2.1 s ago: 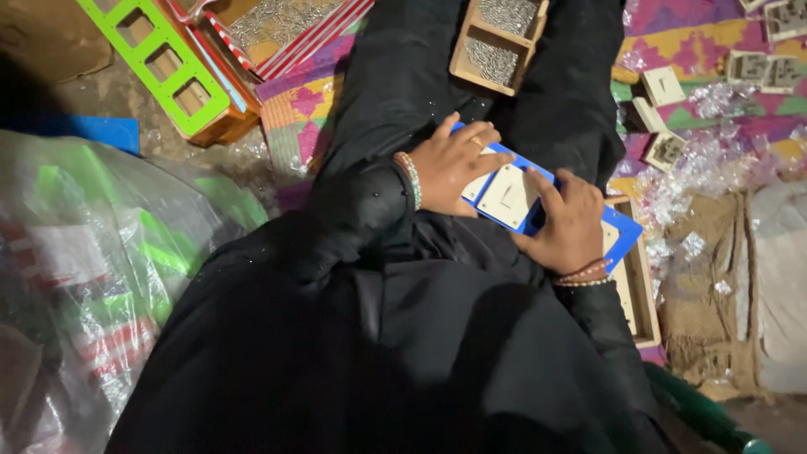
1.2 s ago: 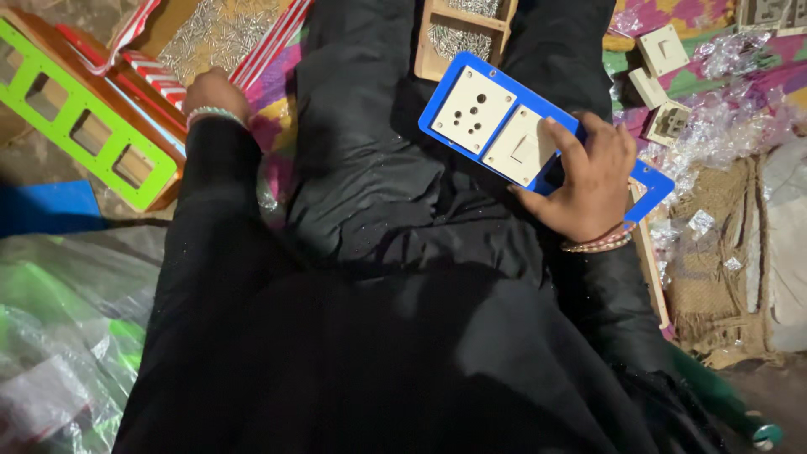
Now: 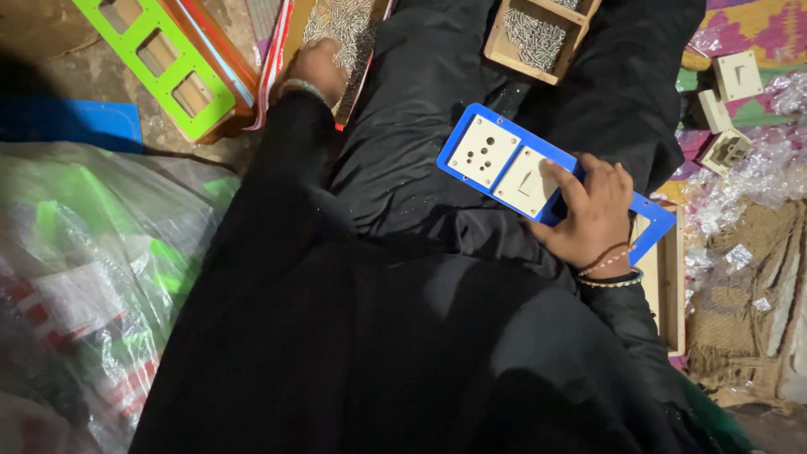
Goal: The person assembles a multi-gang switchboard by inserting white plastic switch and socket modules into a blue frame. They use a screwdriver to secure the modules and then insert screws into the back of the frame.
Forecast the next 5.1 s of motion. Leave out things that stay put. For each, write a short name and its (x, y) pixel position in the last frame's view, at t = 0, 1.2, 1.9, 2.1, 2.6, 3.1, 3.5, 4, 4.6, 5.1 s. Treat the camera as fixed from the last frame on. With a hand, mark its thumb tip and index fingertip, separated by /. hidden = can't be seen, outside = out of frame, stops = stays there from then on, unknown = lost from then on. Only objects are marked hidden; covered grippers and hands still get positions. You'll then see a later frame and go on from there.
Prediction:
blue switchboard frame with white modules: (555, 189) (561, 190) (567, 190) (572, 194) (568, 191) (573, 189) (572, 190) (571, 190) (558, 187) (555, 185)
red-and-white striped cardboard box of screws: (334, 38) (348, 51) stops
left hand: (345, 69)/(338, 47) (345, 41)/(336, 49) (512, 128)/(529, 127) (514, 132)/(523, 133) (552, 160)/(561, 156) (544, 138)/(546, 126) (543, 152)/(540, 142) (537, 159)/(542, 143) (521, 176)/(534, 142) (516, 175)/(525, 149)
right hand: (528, 218)/(551, 163) (533, 224)/(559, 165) (531, 217)/(563, 169) (532, 217)/(563, 169) (534, 223)/(566, 161) (536, 220)/(573, 159) (535, 220)/(569, 163) (538, 216)/(568, 164) (531, 215)/(559, 171) (529, 215)/(556, 172)

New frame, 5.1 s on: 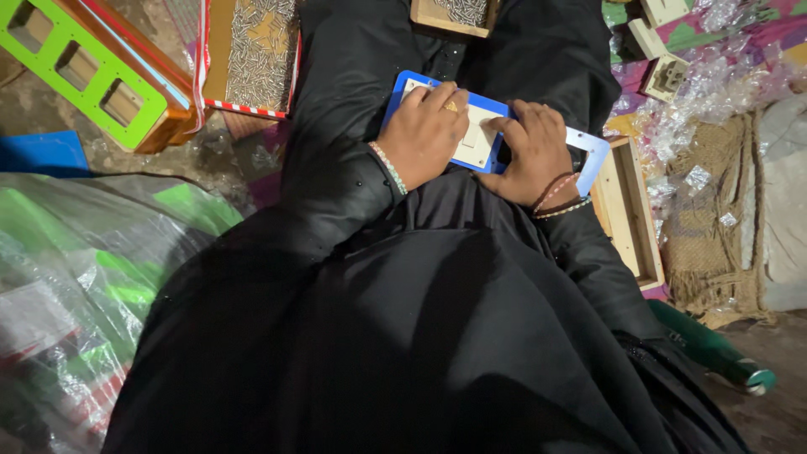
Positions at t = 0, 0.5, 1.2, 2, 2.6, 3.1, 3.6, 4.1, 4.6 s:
left hand: (457, 131)/(461, 104) (457, 128)/(462, 98) (466, 129)/(470, 98) (464, 112)/(465, 107) (467, 103)/(464, 86) (464, 106)/(465, 89) (464, 104)/(469, 91) (470, 109)/(468, 94) (471, 100)/(471, 90)

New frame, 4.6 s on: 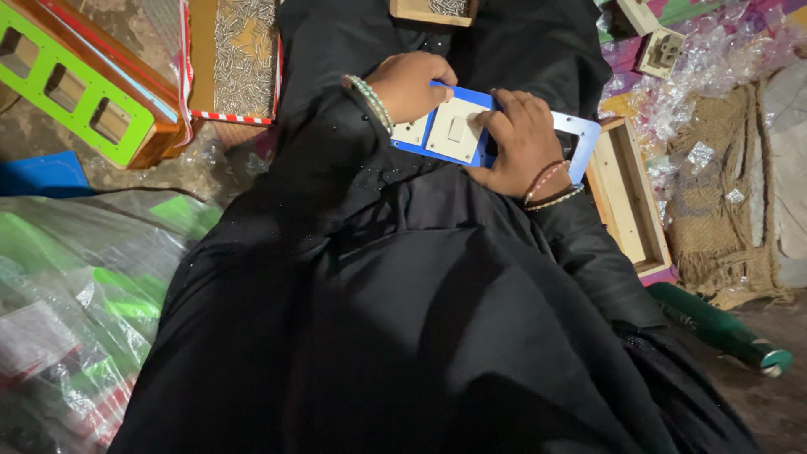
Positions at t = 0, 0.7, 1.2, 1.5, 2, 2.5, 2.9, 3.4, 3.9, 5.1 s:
blue switchboard frame with white modules: (487, 130) (488, 128) (487, 129) (488, 129) (487, 131) (482, 128) (481, 128) (490, 127) (496, 123) (499, 119)
left hand: (448, 92)/(448, 82) (444, 100)/(449, 82) (445, 102)/(448, 87) (441, 99)/(447, 88) (444, 101)/(447, 89) outside/(256, 4) (268, 84)/(264, 78) (277, 36)/(277, 36) (428, 132)/(430, 133) (436, 148)/(446, 125)
right hand: (465, 161)/(481, 115) (466, 159)/(480, 112) (467, 159)/(481, 114) (466, 158)/(474, 113) (466, 160)/(474, 110) (464, 160)/(476, 109) (465, 164)/(476, 110) (466, 159)/(481, 107) (472, 156)/(487, 101) (474, 155)/(488, 99)

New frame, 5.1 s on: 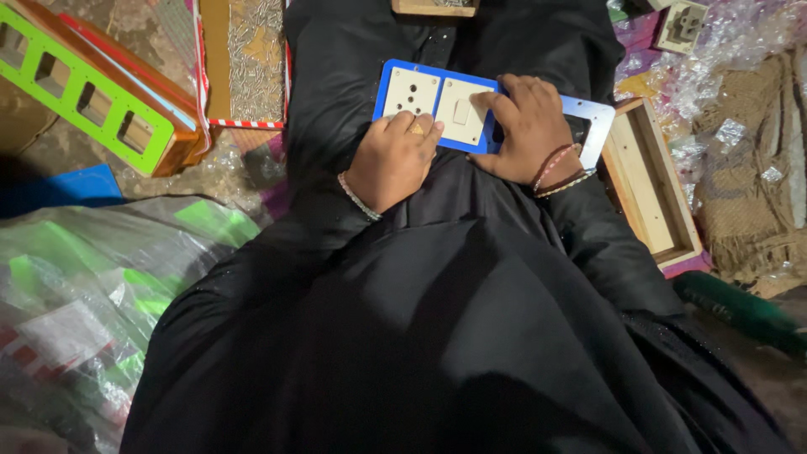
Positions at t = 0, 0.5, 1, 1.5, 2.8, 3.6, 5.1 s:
left hand: (433, 147)/(441, 125) (431, 144)/(431, 116) (270, 68)/(268, 58) (279, 88)/(278, 85) (382, 49)/(395, 37) (483, 89)/(484, 81) (277, 115)/(269, 114)
right hand: (473, 152)/(480, 96) (475, 153)/(478, 90) (475, 157)/(477, 95) (478, 156)/(479, 93) (462, 153)/(487, 73) (463, 157)/(500, 59) (466, 161)/(477, 77)

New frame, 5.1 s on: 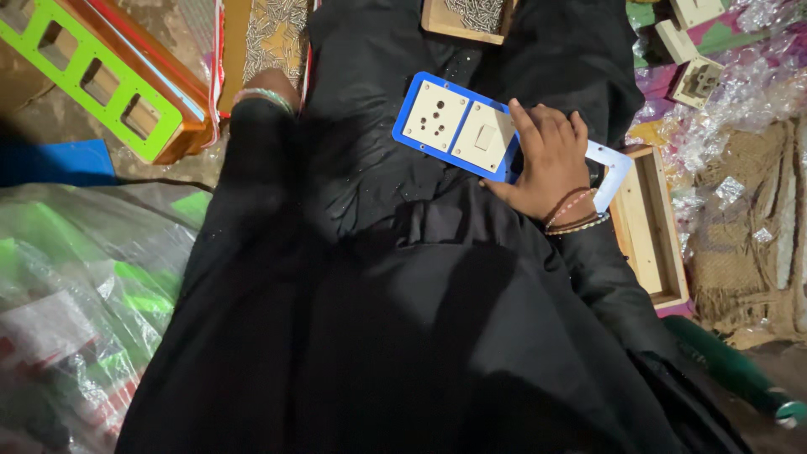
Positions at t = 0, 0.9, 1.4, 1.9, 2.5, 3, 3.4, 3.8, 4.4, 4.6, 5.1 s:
blue switchboard frame with white modules: (512, 141) (516, 139) (523, 138) (525, 138) (526, 137) (518, 131) (515, 129) (513, 129) (519, 127) (534, 110) (585, 87)
two-compartment wooden tray of screws: (469, 10) (469, 10) (469, 10) (469, 10) (469, 10) (469, 10) (469, 10) (469, 10) (469, 10) (469, 10) outside
left hand: (290, 93)/(281, 90) (305, 69)/(305, 68) (469, 131)/(469, 127) (502, 161)/(500, 159) (495, 167)/(496, 156) (415, 83)/(427, 66) (422, 89)/(438, 73) (425, 91)/(441, 74) (420, 67)/(438, 55) (437, 51)/(437, 36) (467, 48)/(461, 36)
right hand: (487, 181)/(516, 102) (489, 180)/(519, 100) (492, 176)/(526, 96) (493, 175)/(528, 94) (498, 175)/(529, 95) (487, 168)/(540, 102) (486, 181)/(495, 123) (487, 177)/(476, 133) (501, 170)/(487, 127) (513, 151)/(512, 99) (562, 129)/(584, 65)

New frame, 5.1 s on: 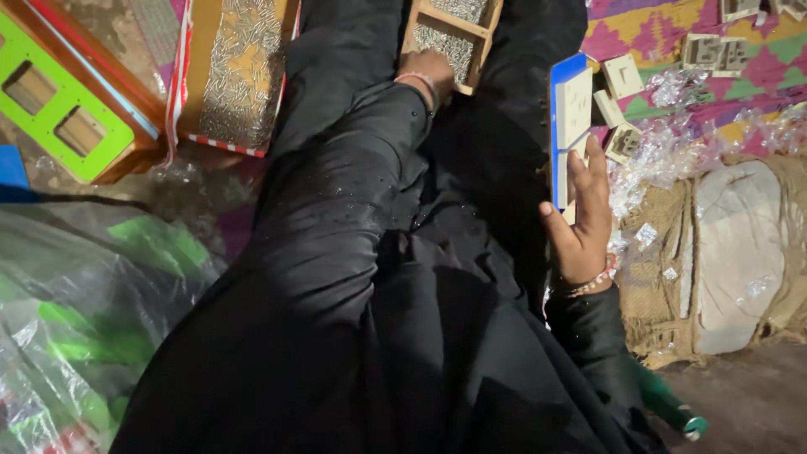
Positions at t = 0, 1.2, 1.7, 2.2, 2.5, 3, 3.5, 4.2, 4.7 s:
blue switchboard frame with white modules: (570, 170) (631, 274) (586, 328) (561, 321) (559, 304) (519, 276) (525, 263) (531, 269) (519, 266)
two-compartment wooden tray of screws: (454, 25) (337, 167) (364, 206) (376, 213) (384, 206) (370, 177) stops
left hand: (446, 91)/(440, 78) (321, 267)/(327, 257) (339, 293)/(343, 279) (370, 302)/(371, 281) (403, 281)/(376, 265) (377, 136)/(372, 122) (375, 126)/(369, 117) (485, 185)/(477, 183) (498, 207)/(494, 205)
right hand: (545, 204)/(571, 152) (620, 320)/(677, 217) (607, 375)/(626, 247) (588, 346)/(584, 234) (586, 321)/(576, 222) (532, 268)/(515, 199) (548, 252)/(521, 187) (558, 264)/(522, 193) (537, 265)/(507, 194)

